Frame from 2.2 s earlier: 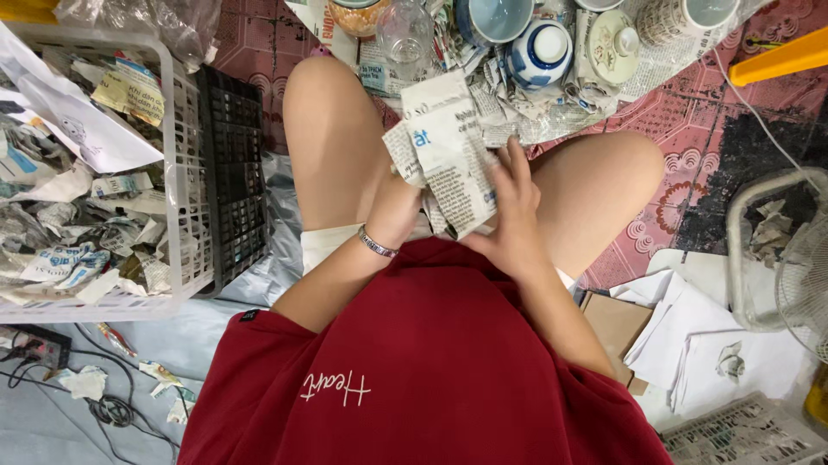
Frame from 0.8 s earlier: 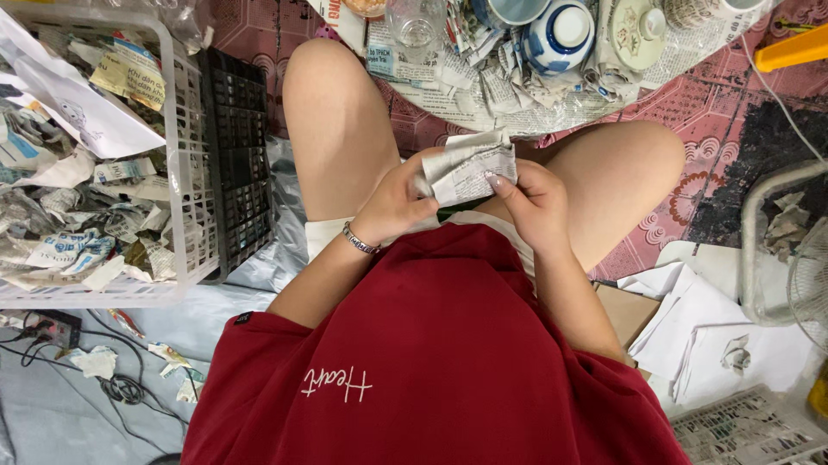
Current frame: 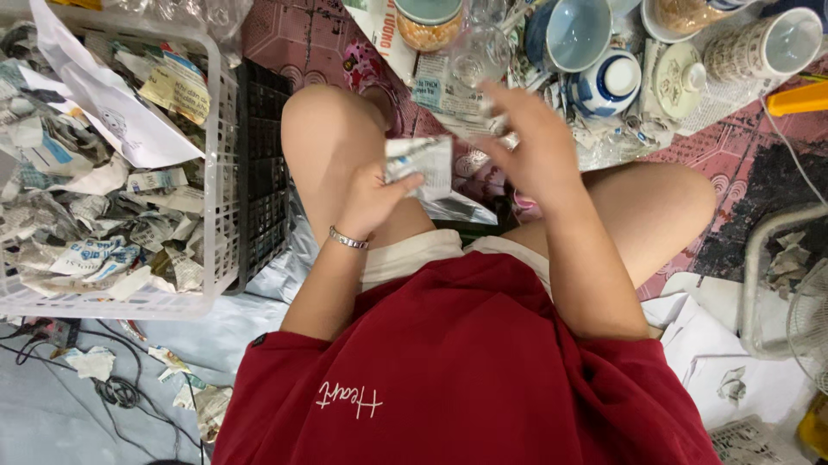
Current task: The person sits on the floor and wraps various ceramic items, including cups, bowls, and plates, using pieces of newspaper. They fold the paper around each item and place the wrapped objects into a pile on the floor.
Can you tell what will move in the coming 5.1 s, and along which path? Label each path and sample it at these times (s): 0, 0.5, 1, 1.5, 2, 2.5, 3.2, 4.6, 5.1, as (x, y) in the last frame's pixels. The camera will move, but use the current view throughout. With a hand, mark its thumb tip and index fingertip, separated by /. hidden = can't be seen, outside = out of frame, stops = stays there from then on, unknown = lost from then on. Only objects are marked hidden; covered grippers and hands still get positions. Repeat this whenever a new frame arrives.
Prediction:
small folded newspaper piece: (419, 165) (429, 100) (451, 68) (448, 82) (448, 88) (445, 89) (440, 88) (443, 92) (437, 81)
tall clear drinking glass: (477, 58) (494, 85) (507, 65) (476, 64) (477, 60) (494, 55) (505, 53) (503, 62) (498, 57)
left hand: (422, 177)/(423, 164) (425, 104)/(429, 95) (459, 83)/(453, 74) (459, 114)/(415, 62) (450, 117)/(408, 65) (449, 123)/(440, 107) (488, 155)/(445, 100) (423, 95)/(412, 102) (416, 86)/(413, 99)
right hand: (473, 144)/(477, 98) (492, 119)/(514, 113) (503, 103)/(528, 99) (480, 90)/(505, 78) (481, 92)/(508, 78) (485, 93)/(511, 81) (496, 90)/(524, 79) (496, 99)/(521, 90) (490, 98)/(516, 87)

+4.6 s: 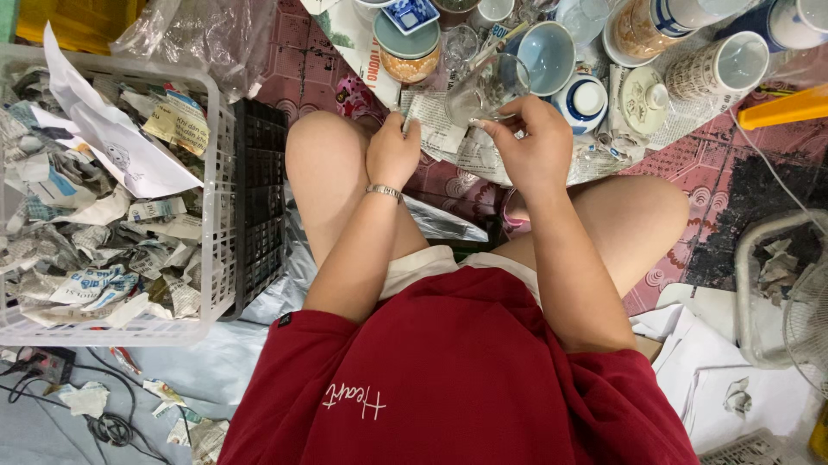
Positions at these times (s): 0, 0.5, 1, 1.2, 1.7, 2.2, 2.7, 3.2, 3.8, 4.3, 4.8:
small folded newspaper piece: (435, 119) (428, 110) (427, 109) (426, 110) (442, 102) stops
tall clear drinking glass: (486, 90) (481, 87) (464, 89) (455, 97) (452, 103) (464, 82) stops
left hand: (416, 122)/(406, 129) (409, 115)/(407, 126) (421, 120)/(408, 118) (421, 120)/(412, 123) (433, 137)/(415, 102) (435, 142)/(421, 109) (352, 82)/(363, 73) (328, 66)/(338, 61) (318, 73)/(331, 69) (340, 59)/(351, 54) (367, 89)/(376, 78)
right hand: (482, 124)/(504, 115) (476, 123)/(498, 112) (464, 125)/(484, 111) (461, 127)/(480, 114) (456, 139)/(470, 90) (517, 124)/(537, 61) outside outside outside unknown

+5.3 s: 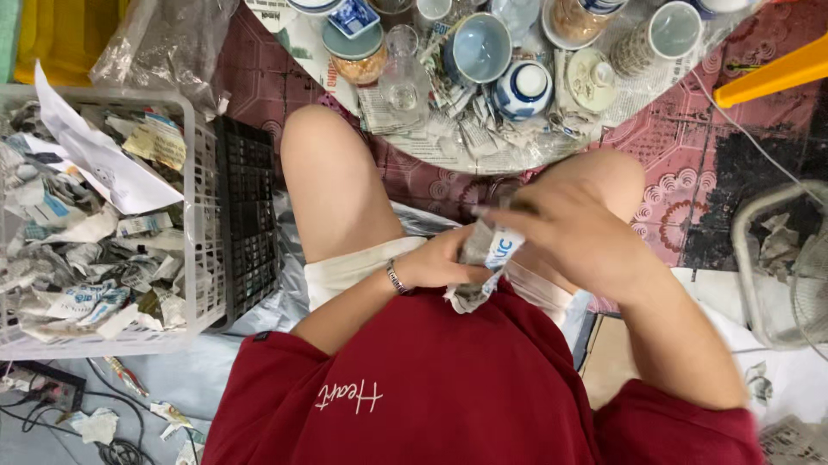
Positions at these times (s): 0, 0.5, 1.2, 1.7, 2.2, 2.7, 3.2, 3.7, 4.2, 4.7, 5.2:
newspaper sheet with large blue lettering: (485, 258) (485, 240) (484, 237) (486, 234) (473, 213) (472, 207) (458, 219) (445, 219) (431, 201) (451, 207) (469, 222)
left hand: (489, 276)/(500, 232) (474, 258)/(476, 217) (465, 253)/(477, 218) (471, 254)/(472, 215) (466, 237)/(459, 199) (460, 238)/(456, 202) (455, 239)/(452, 202) (437, 223)/(428, 198) (432, 217)/(435, 194) (451, 214)/(443, 187) (455, 219)/(456, 195)
right hand: (535, 243)/(505, 207) (507, 257)/(518, 218) (486, 253)/(488, 230) (521, 226)/(538, 207) (471, 238)/(482, 211) (487, 231)/(502, 239) (496, 245)/(499, 227) (481, 239)/(478, 211) (491, 236)/(478, 209) (463, 265)/(504, 176) (506, 214)/(502, 217)

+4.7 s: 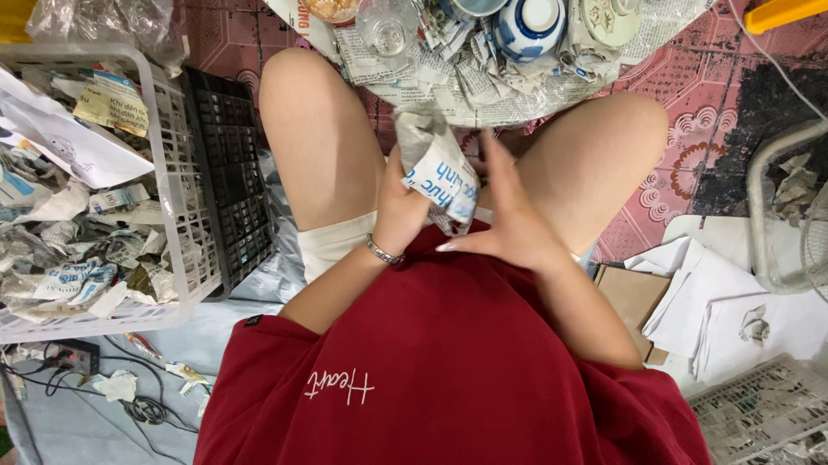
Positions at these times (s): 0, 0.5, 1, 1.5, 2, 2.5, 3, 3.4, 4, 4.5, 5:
newspaper sheet with large blue lettering: (437, 168) (459, 184) (523, 191) (709, 175) (611, 158) (609, 165) (562, 193) (492, 188) (418, 168) (468, 148) (431, 200)
small clear shot glass: hidden hidden (424, 183) (285, 97) outside outside hidden hidden hidden hidden hidden
left hand: (438, 176)/(428, 145) (443, 180)/(444, 154) (430, 175)/(440, 154) (310, 105)/(304, 87) outside outside (262, 64)/(258, 47) (438, 162)/(450, 146) (416, 161)/(423, 127) (435, 182)/(450, 155) (344, 145)/(421, 132)
right hand: (453, 232)/(494, 130) (500, 173)/(495, 176) (622, 167)/(612, 165) (743, 168)/(728, 156) (673, 150)/(651, 134) (673, 153)/(656, 136) (669, 153)/(656, 136) (590, 146)/(582, 137) (433, 219)/(473, 141) (506, 167)/(502, 153) (489, 220)/(464, 207)

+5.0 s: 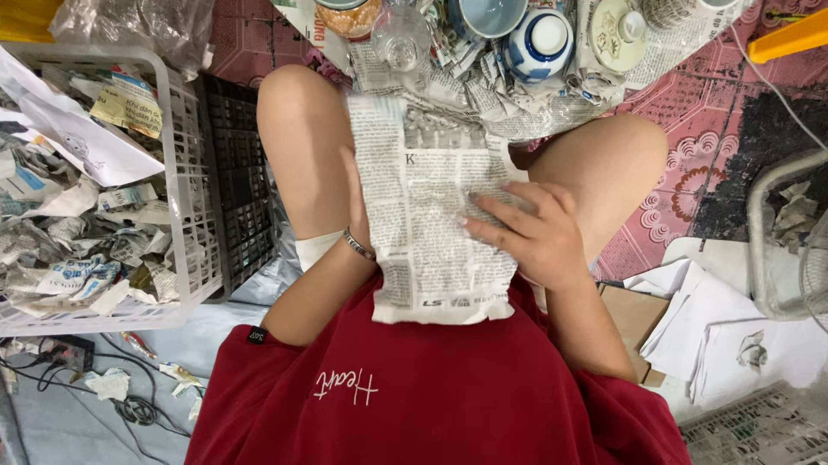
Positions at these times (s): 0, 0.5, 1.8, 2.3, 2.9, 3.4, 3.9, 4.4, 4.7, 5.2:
newspaper sheet with large blue lettering: (437, 213) (438, 203) (478, 189) (489, 195) (492, 197) (488, 167) (495, 177) (500, 182) (486, 197) (514, 189)
left hand: (357, 157)/(431, 147) (405, 190)/(423, 159) (428, 170)/(432, 140) (422, 231)/(441, 182) (418, 205)/(438, 195) (453, 203)/(451, 161) (447, 194)/(454, 169) (452, 204)/(437, 153) (464, 216)/(464, 129) (480, 203)/(479, 181)
right hand: (493, 235)/(469, 221) (484, 221)/(473, 187) (503, 215)/(505, 185) (532, 198)/(527, 187) (519, 228)/(527, 217) (540, 202)/(548, 189) (553, 200)/(563, 186) (552, 205)/(579, 182) (541, 222)/(544, 206) (551, 221)/(583, 139)

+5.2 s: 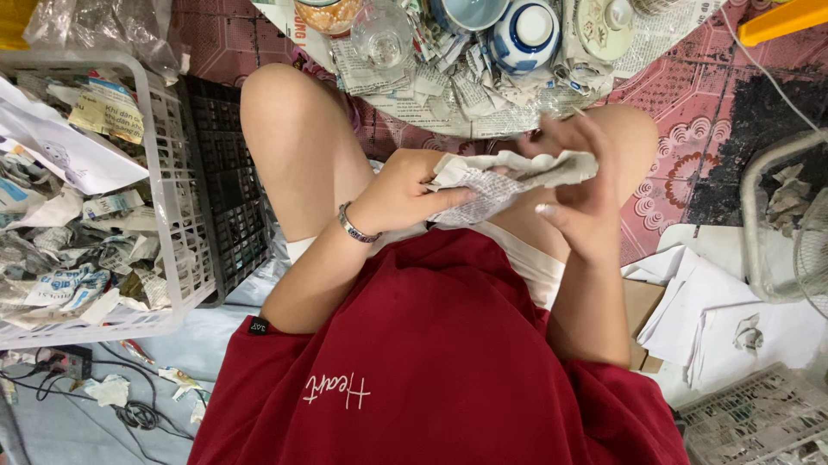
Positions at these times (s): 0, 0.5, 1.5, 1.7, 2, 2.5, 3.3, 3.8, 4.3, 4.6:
newspaper sheet with large blue lettering: (505, 183) (498, 171) (481, 154) (477, 151) (479, 149) (477, 164) (483, 171) (473, 201) (472, 193) (441, 183)
left hand: (471, 199)/(469, 176) (464, 192)/(459, 138) (444, 180)/(452, 166) (439, 180)/(443, 163) (445, 189)/(440, 141) (436, 182)/(439, 148) (444, 189)/(452, 175) (440, 192)/(451, 162) (443, 178)/(451, 161) (416, 174)/(431, 160)
right hand: (542, 215)/(572, 131) (517, 188)/(524, 164) (501, 190)/(502, 157) (503, 186)/(501, 163) (505, 186)/(507, 155) (531, 162)/(509, 148) (503, 203)/(499, 177) (513, 196)/(507, 198) (512, 201)/(501, 199) (521, 219)/(508, 197)

